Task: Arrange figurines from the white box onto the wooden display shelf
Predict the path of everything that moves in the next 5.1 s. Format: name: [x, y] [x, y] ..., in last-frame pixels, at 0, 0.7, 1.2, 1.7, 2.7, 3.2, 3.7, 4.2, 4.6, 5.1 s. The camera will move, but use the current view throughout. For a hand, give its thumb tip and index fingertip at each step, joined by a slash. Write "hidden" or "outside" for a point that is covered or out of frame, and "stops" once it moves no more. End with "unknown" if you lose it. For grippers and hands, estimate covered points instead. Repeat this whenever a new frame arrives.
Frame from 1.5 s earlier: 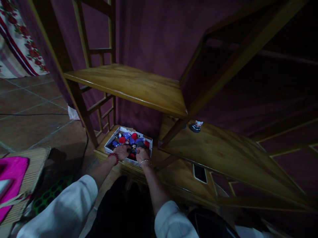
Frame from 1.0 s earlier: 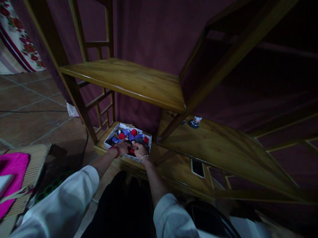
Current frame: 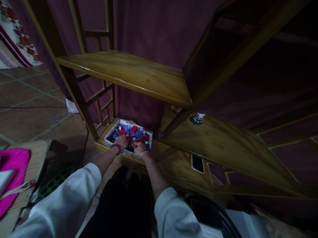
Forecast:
left hand: [128, 139]/[127, 139] [126, 140]/[127, 139] [127, 139]/[127, 139] [126, 141]/[129, 138] [131, 144]/[133, 144] [130, 144]/[132, 144] [128, 139]/[125, 135] [129, 138]/[128, 135] [130, 138]/[131, 133] [139, 142]/[143, 140]
right hand: [135, 149]/[130, 146] [133, 149]/[129, 145] [131, 147]/[131, 146] [136, 142]/[133, 139] [138, 142]/[139, 138] [140, 142]/[139, 141] stops

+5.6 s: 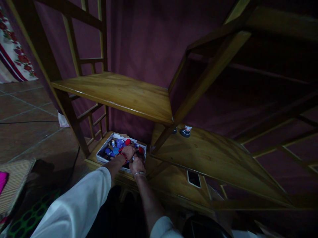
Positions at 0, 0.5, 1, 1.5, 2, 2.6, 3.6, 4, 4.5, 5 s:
white cat figurine on dark round base: hidden [137, 152] [137, 157] [124, 169] [108, 207] outside outside outside outside outside
left hand: [134, 152]/[136, 154] [130, 149]/[132, 147] [124, 155]/[123, 153] [115, 172]/[111, 169] [90, 226]/[97, 192] outside/[80, 231] unknown
right hand: [132, 159]/[132, 156] [135, 153]/[134, 153] [133, 154]/[132, 152] [129, 167]/[130, 160] [114, 216]/[124, 183] outside/[112, 222] unknown

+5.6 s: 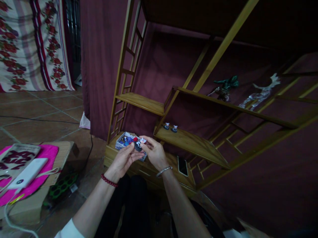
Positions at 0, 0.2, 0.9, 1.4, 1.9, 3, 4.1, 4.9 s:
white cat figurine on dark round base: [140, 143] [140, 144] [140, 146] [143, 149] [146, 152] [146, 151] [153, 153] [171, 145]
left hand: [136, 144]/[140, 146] [136, 145]/[140, 147] [136, 146]/[141, 147] [140, 150]/[143, 149] [144, 153]/[144, 149] [143, 154]/[145, 151] [150, 155]/[151, 152] [168, 147]/[169, 144]
right hand: [142, 145]/[139, 137] [142, 146]/[139, 138] [143, 147]/[139, 140] [145, 149]/[141, 143] [148, 151]/[145, 146] [148, 152]/[143, 145] [153, 154]/[149, 148] [172, 146]/[168, 139]

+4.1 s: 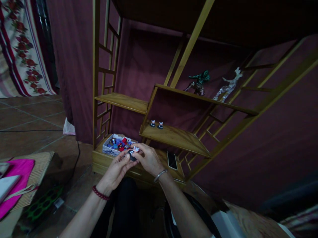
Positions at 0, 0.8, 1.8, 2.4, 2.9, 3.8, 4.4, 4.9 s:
white cat figurine on dark round base: [134, 153] [153, 143] [169, 137] [177, 133] stops
left hand: [131, 156]/[133, 151] [150, 144]/[152, 141] [167, 139]/[168, 137] [176, 135]/[177, 133] [168, 134]/[170, 133] [168, 133]/[166, 130] [168, 133]/[167, 130] [169, 133]/[169, 130]
right hand: [134, 154]/[130, 148] [154, 143]/[150, 137] [169, 139]/[168, 133] [176, 134]/[175, 133] [176, 132]/[176, 130] stops

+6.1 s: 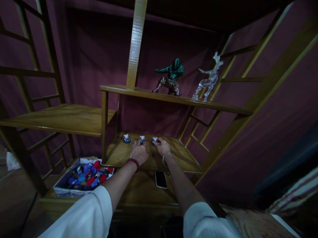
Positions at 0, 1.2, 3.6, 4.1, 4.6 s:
right hand: [154, 142]/[154, 140] [152, 144]/[154, 140] [53, 212]/[59, 203] [60, 205]/[61, 202] [93, 191]/[89, 187]

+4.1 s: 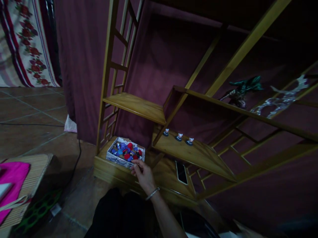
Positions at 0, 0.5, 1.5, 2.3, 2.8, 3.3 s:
right hand: [134, 163]/[131, 162] [139, 164]/[135, 160] [134, 157]/[131, 153] stops

